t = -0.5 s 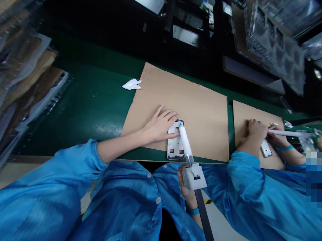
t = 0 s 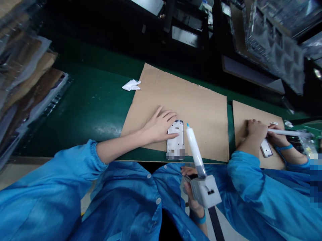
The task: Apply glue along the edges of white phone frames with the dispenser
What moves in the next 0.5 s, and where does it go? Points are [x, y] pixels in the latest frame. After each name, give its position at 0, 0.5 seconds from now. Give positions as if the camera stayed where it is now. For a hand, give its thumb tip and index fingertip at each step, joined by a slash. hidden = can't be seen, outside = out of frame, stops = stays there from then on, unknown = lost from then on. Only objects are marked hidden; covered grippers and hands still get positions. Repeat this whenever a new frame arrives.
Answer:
left hand: [178, 134]/[176, 121] [171, 146]/[177, 119]

